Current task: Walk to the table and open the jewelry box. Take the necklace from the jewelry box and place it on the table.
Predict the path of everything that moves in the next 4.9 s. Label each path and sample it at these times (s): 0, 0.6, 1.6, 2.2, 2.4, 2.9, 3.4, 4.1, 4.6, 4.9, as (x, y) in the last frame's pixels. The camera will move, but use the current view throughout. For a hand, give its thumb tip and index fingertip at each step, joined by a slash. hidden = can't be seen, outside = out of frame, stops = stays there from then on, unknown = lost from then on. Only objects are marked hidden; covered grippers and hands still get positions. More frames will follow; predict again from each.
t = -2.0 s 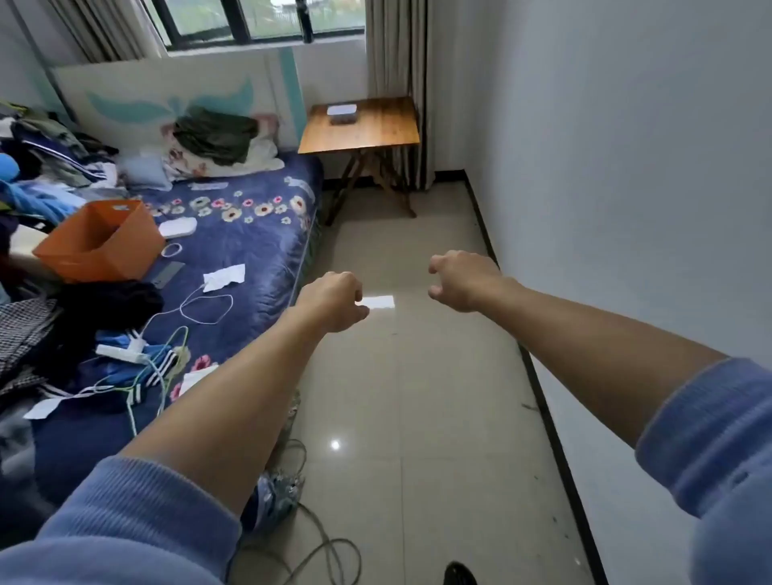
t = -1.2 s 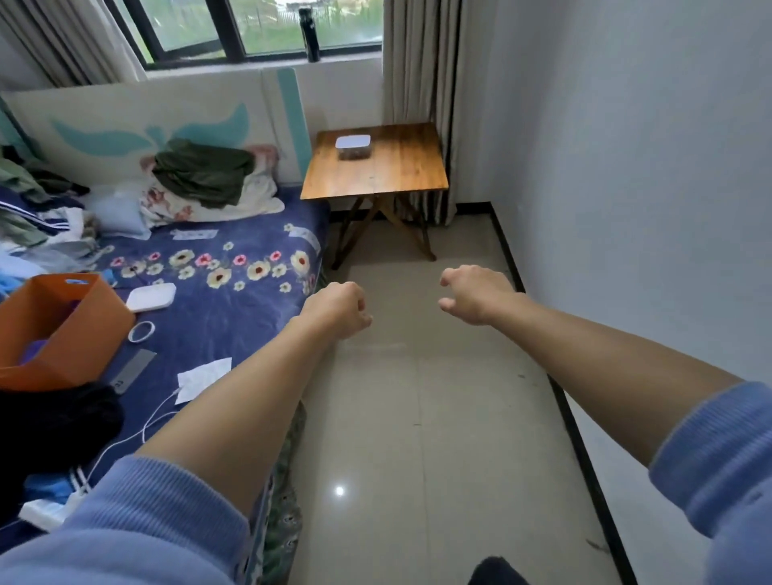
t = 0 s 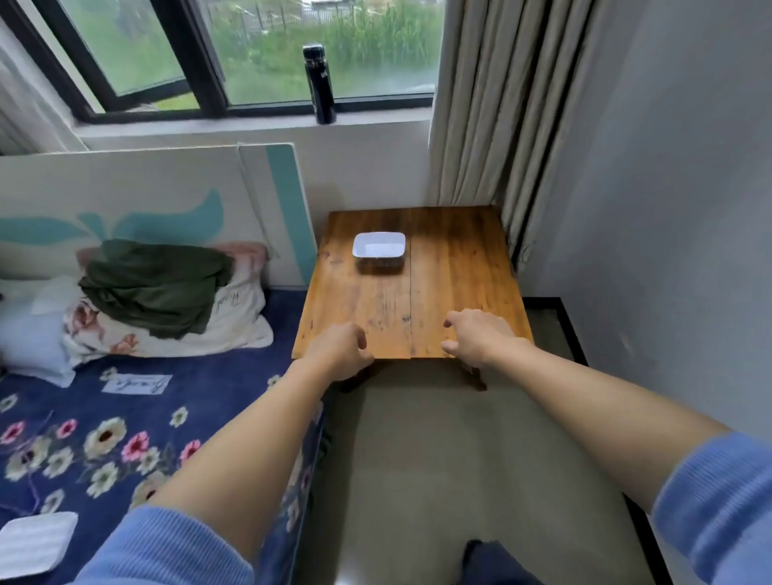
clear jewelry box with white lid: (379, 248) (379, 248) (379, 245) (379, 231) (381, 234) stops
left hand: (372, 352)/(365, 346) (365, 267)/(358, 272) (351, 240)/(354, 252) (355, 251)/(354, 256) (355, 256)/(354, 260) stops
right hand: (442, 338)/(444, 321) (408, 261)/(410, 256) (382, 256)/(383, 240) (393, 206)/(395, 208) (398, 214)/(403, 210) (399, 225)/(408, 225) (394, 254)/(395, 254) (405, 249)/(406, 251) (400, 248)/(399, 252) (398, 247)/(399, 253)

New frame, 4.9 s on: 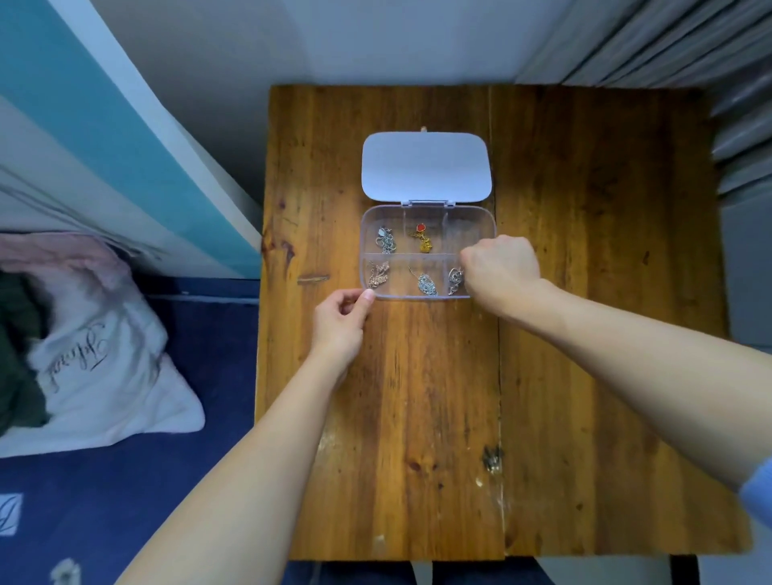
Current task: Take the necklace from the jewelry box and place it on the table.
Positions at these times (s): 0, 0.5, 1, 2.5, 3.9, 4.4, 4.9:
silver necklace with white teardrop pendant: (455, 281) (507, 284) (544, 291) (299, 403) (301, 414) stops
rose gold necklace with white flower pendant: (380, 275) (380, 275) (380, 275) (380, 275) (376, 277) (403, 284) (474, 288)
left hand: (368, 291)/(368, 293) (424, 268)/(425, 257) (511, 293)/(494, 301) (308, 317)/(311, 316) (363, 265)/(359, 278) (362, 268)/(362, 247) (429, 305)/(417, 314)
right hand: (478, 259)/(474, 268) (550, 287)/(535, 292) (576, 299)/(565, 288) (297, 469)/(313, 481) (383, 260)/(383, 259) (447, 286)/(438, 287) (521, 275)/(510, 268)

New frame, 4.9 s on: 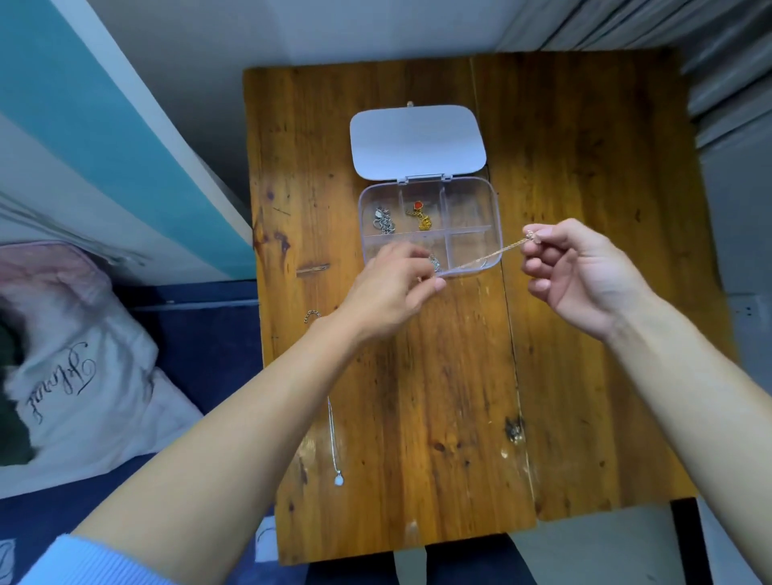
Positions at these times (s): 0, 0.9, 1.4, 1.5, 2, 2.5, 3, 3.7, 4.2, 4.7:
rose gold necklace with white flower pendant: (486, 257) (370, 383) (367, 391) (373, 406) stops
thin silver necklace with small round pendant: (434, 262) (434, 262) (434, 262) (434, 262) (434, 262) (421, 257) (462, 229) (462, 364) (487, 377) (436, 350)
left hand: (441, 279)/(428, 291) (349, 309)/(350, 303) (365, 299)/(364, 292) (369, 287)/(362, 276) (363, 249)/(358, 255) (363, 250)/(359, 258) (363, 249)/(361, 257) (425, 335)/(424, 332) (450, 330)/(442, 334) (386, 305)/(384, 297)
right hand: (533, 238)/(522, 232) (391, 452)/(389, 457) (371, 460)/(390, 479) (382, 452)/(401, 467) (428, 256)/(436, 247) (426, 259)/(431, 257) (495, 217)/(472, 213) (494, 377)/(493, 369) (528, 395)/(522, 383) (486, 395)/(481, 395)

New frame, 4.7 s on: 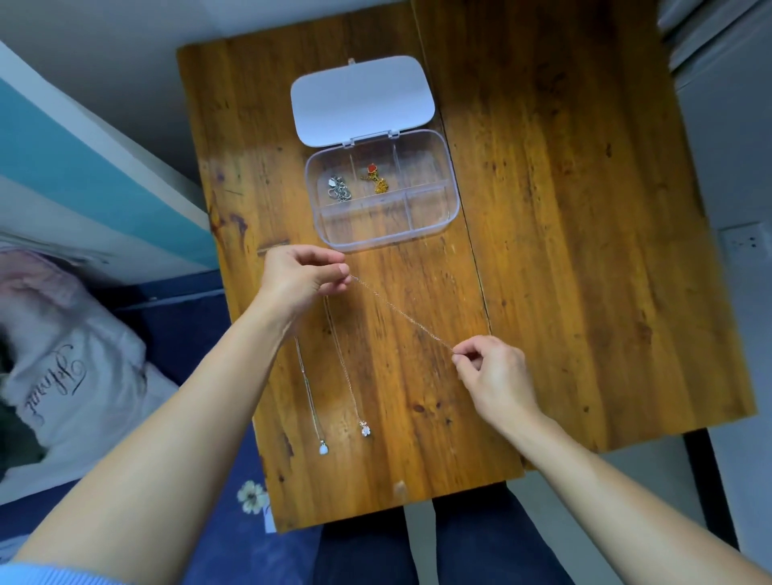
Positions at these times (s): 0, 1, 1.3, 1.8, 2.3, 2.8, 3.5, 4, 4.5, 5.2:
thin silver necklace with small round pendant: (402, 314) (383, 353) stops
gold necklace with red pendant: (378, 179) (378, 179) (378, 179) (378, 179) hidden hidden (419, 176) (467, 155) (431, 245) (412, 352)
left hand: (345, 274)/(343, 266) (349, 286)/(362, 287) (339, 275)/(341, 277) (327, 219)/(319, 226) (328, 221)/(320, 231) (327, 220)/(319, 232) (349, 205)/(340, 185) (436, 177)/(427, 193) (358, 211)/(370, 228) (389, 277)/(393, 277)
right hand: (459, 353)/(455, 354) (396, 410)/(404, 417) (390, 409)/(402, 409) (370, 163)/(376, 160) (380, 167)/(381, 160) (377, 180)/(380, 175) (442, 166)/(440, 163) (499, 128)/(493, 128) (494, 269)/(493, 271) (428, 415)/(434, 424)

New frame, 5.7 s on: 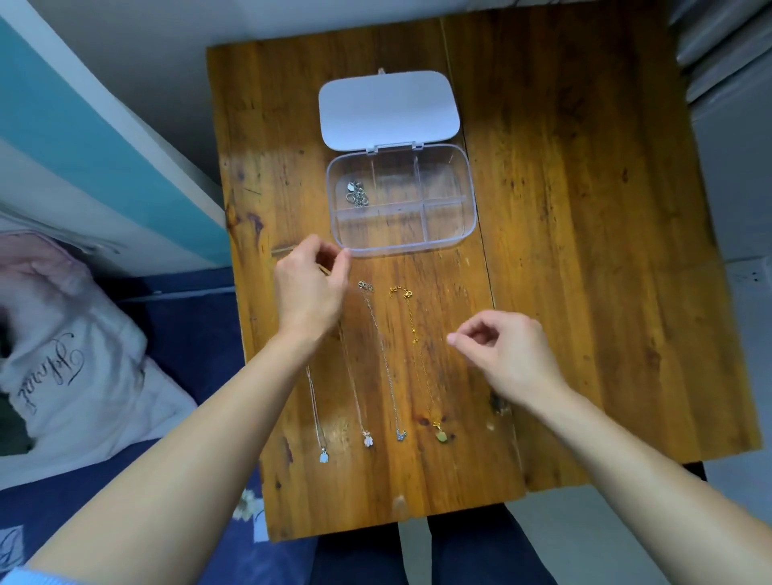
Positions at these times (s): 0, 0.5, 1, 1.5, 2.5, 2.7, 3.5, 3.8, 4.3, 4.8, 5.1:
silver necklace with square pendant: (356, 193) (356, 193) hidden hidden (413, 202) (424, 202) (452, 187) (446, 230) (470, 304) (409, 319) (410, 293)
left hand: (346, 245)/(340, 256) (340, 233)/(335, 238) (343, 233)/(335, 239) (341, 235)/(334, 240) (372, 199)/(377, 187) (400, 202)/(401, 186) (407, 159)/(411, 180) (387, 207)/(390, 224) (421, 289)/(412, 309) (409, 301)/(396, 321) (380, 261)/(371, 284)
right hand: (446, 339)/(459, 349) (358, 182)/(344, 179) (357, 178)/(350, 172) (361, 174)/(354, 171) (445, 202)/(439, 192) (451, 213)/(442, 203) (492, 212)/(487, 206) (500, 271)/(496, 271) (531, 323)/(527, 319) (394, 323)/(402, 304) (435, 328)/(438, 333)

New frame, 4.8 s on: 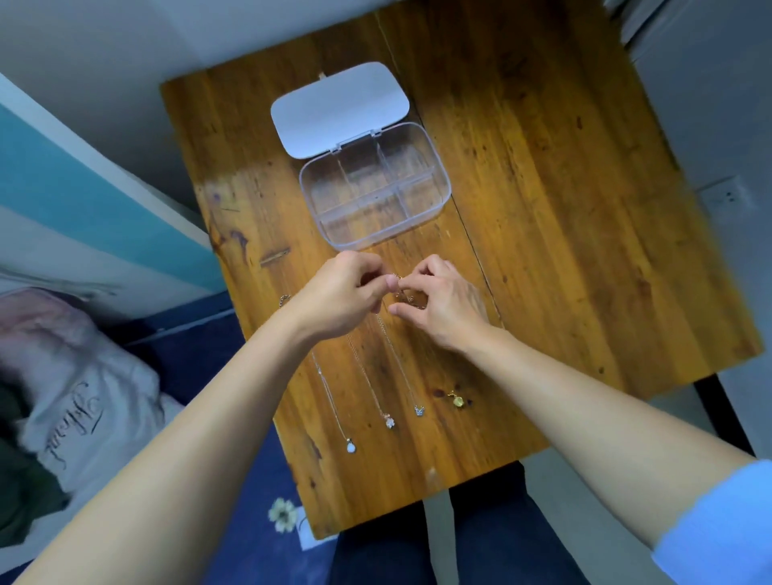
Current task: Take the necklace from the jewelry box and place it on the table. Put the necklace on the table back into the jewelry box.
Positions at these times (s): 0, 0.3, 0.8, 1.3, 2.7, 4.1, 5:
thin silver necklace with small round pendant: (398, 359) (398, 359) (398, 359) (398, 359) (398, 359) (393, 314) (328, 193)
gold necklace with red pendant: (440, 370) (440, 370) (440, 370) (440, 370) (420, 297) (406, 169) (406, 169)
silver necklace with square pendant: (402, 293) (398, 269) (464, 313) (459, 317) (457, 325) stops
left hand: (397, 276)/(389, 298) (362, 245)/(359, 268) (414, 249)/(404, 260) (423, 244)/(407, 249) (393, 317)/(368, 323) (380, 287)/(375, 297) (321, 167)/(322, 168)
right hand: (389, 304)/(394, 285) (430, 301)/(434, 306) (506, 378)/(525, 409) (475, 394)/(504, 410) (442, 285)/(448, 292) (432, 162)/(433, 132) (441, 182)/(430, 176)

